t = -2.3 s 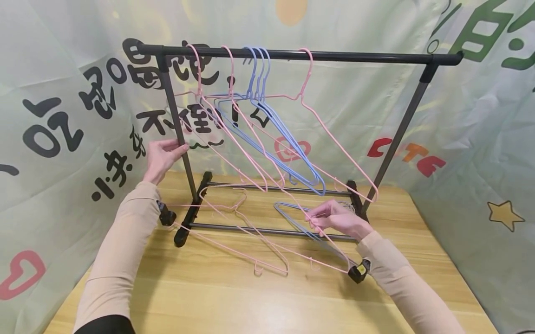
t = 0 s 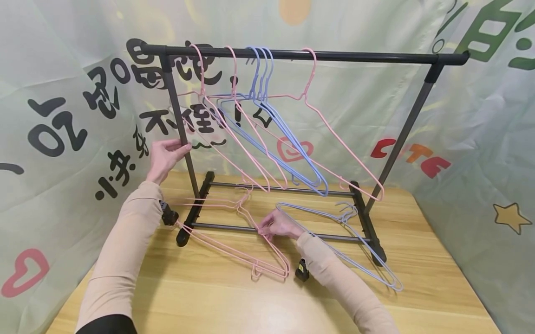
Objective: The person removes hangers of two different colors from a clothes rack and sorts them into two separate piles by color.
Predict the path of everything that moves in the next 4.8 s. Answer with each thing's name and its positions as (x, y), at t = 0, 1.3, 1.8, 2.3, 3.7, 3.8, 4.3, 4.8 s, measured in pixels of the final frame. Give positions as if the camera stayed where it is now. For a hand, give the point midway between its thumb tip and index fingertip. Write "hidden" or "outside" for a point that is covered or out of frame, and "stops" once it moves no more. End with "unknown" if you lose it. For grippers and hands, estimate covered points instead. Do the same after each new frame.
pink wire hanger: (302, 130) (302, 130) (300, 129) (301, 129) (318, 125) (319, 127) (318, 141) (319, 162)
right hand: (263, 233) (343, 138) (337, 142) (338, 141) (356, 143) (356, 145) (355, 159) (355, 176)

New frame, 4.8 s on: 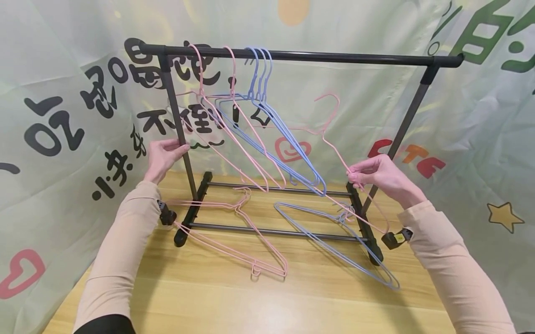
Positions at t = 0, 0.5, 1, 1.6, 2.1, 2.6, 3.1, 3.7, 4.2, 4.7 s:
pink wire hanger: (317, 162) (313, 182) (302, 201) (283, 212) (264, 219) (246, 222) (236, 226) (230, 229) stops
right hand: (352, 176) (346, 193) (334, 207) (317, 219) (297, 226) (280, 227) (265, 227) (256, 227) (254, 229) (259, 229)

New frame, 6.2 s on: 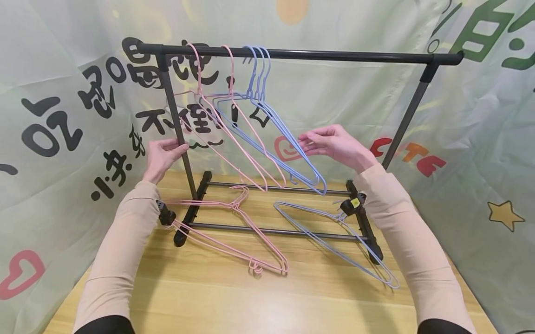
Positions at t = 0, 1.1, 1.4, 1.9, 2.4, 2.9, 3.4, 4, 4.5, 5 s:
blue wire hanger: (271, 135) (272, 133) (274, 128) (281, 122) (297, 131) (309, 151) (318, 171) (328, 199) (329, 223) (329, 229)
right hand: (305, 138) (289, 127) (293, 122) (304, 120) (322, 131) (334, 151) (345, 170) (353, 198) (352, 219) (354, 225)

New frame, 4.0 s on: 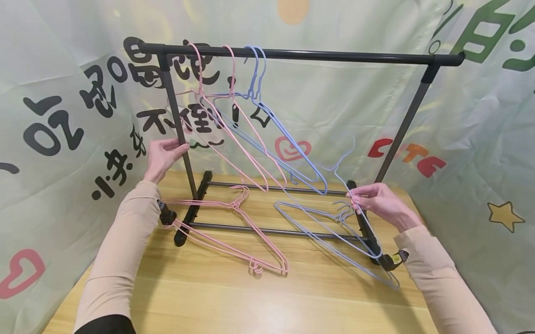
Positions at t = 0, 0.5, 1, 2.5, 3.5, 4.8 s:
blue wire hanger: (329, 199) (329, 223) (329, 229) (330, 236) stops
blue wire hanger: (267, 135) (267, 135) (267, 135) (267, 135) (268, 135) (287, 118)
right hand: (354, 199) (353, 219) (355, 225) (358, 218) (290, 135) (316, 125)

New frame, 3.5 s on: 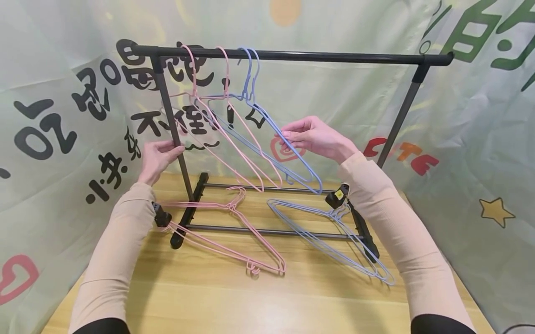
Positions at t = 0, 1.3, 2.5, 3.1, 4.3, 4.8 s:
blue wire hanger: (262, 135) (281, 118) (319, 169) (329, 198) (327, 228) (328, 230)
right hand: (284, 135) (310, 125) (355, 178) (362, 205) (356, 231) (356, 234)

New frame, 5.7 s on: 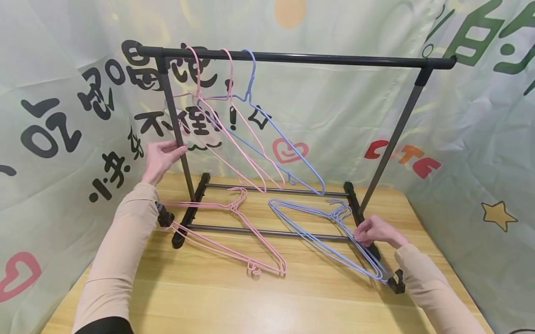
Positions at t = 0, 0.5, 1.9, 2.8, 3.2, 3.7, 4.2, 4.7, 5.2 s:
blue wire hanger: (257, 135) (257, 135) (257, 134) (265, 129) (275, 131) (290, 137) (304, 160) (316, 184) (323, 204)
right hand: (362, 239) (349, 175) (288, 141) (299, 136) (312, 141) (331, 154) (346, 176) (355, 197) (358, 211)

